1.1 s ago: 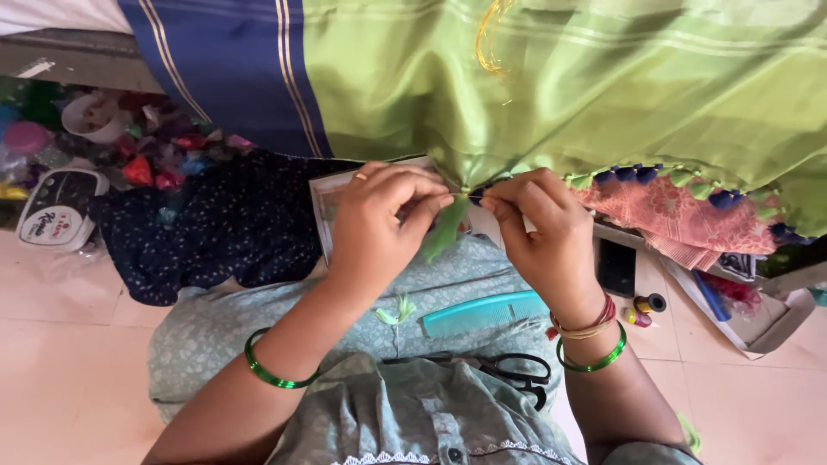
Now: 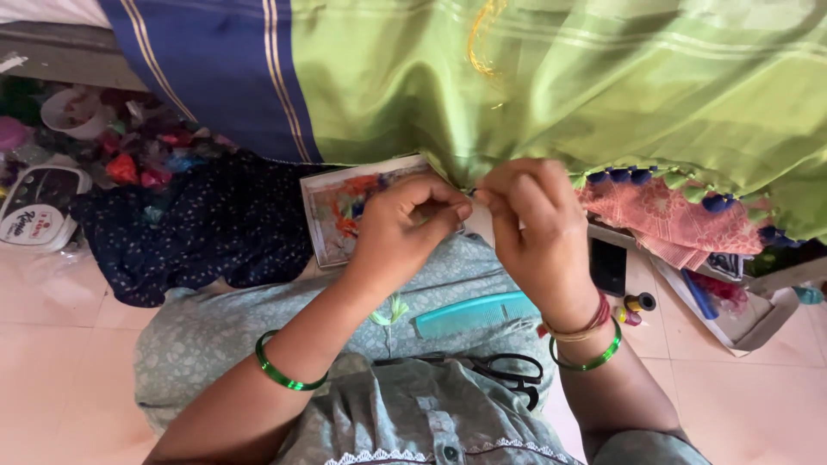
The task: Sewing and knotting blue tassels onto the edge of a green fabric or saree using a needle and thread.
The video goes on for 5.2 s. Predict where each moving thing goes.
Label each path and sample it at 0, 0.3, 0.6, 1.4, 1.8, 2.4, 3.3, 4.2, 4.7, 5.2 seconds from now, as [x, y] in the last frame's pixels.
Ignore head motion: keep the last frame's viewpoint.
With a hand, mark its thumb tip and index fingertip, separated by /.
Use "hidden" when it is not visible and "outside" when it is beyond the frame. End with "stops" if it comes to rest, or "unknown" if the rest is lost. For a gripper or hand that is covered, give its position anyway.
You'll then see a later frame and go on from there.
black-handled scissors: [481, 367] [481, 367] [481, 367] [481, 367] [481, 367] [488, 373] [541, 309] [585, 266] [570, 235] [544, 227]
green thread bundle with needle: [460, 213] [442, 236] [446, 236] [458, 237] [467, 230] [450, 204] [427, 224] [433, 219] [439, 208] [445, 218]
left hand: [462, 211]/[461, 207] [451, 200]/[453, 201] [451, 209]/[448, 200] [476, 214]/[468, 206] [451, 195]/[454, 197] [452, 205]/[446, 204] [438, 190]/[429, 194] [460, 174]/[464, 179] [445, 184]/[457, 185] [452, 195]/[462, 199]
right hand: [490, 195]/[488, 183] [471, 203]/[471, 186] [472, 205]/[468, 186] [492, 216]/[501, 202] [505, 210]/[513, 215] [488, 345]/[477, 336] [557, 388]/[562, 372] [602, 326]/[619, 314] [585, 294]/[619, 260] [572, 291]/[602, 248]

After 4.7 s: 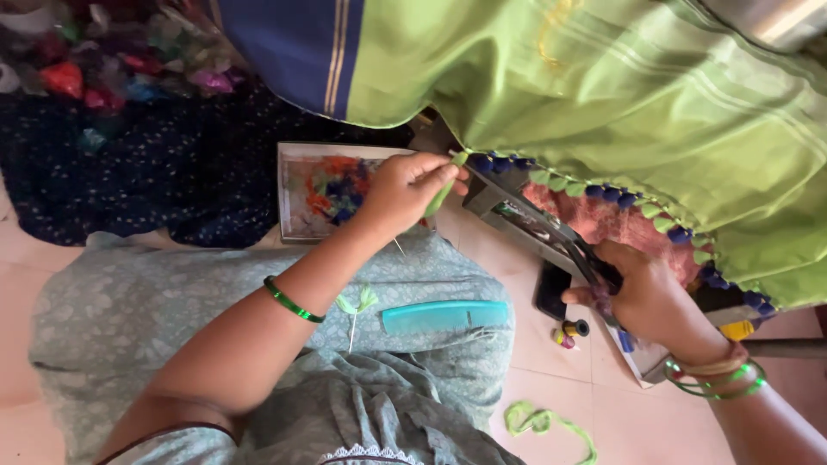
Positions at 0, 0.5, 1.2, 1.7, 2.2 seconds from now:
black-handled scissors: [566, 243] [545, 230] [539, 229] [504, 298] [447, 300]
green thread bundle with needle: [441, 194] [444, 205] [445, 203] [373, 225] [392, 236]
left hand: [453, 171]/[462, 176] [456, 183]/[464, 190] [454, 183]/[462, 187] [382, 206]/[391, 209] [420, 197]/[439, 201]
right hand: [564, 302]/[597, 276] [554, 296]/[585, 262] [542, 286]/[580, 260] [520, 343]/[543, 340] [425, 312]/[425, 280]

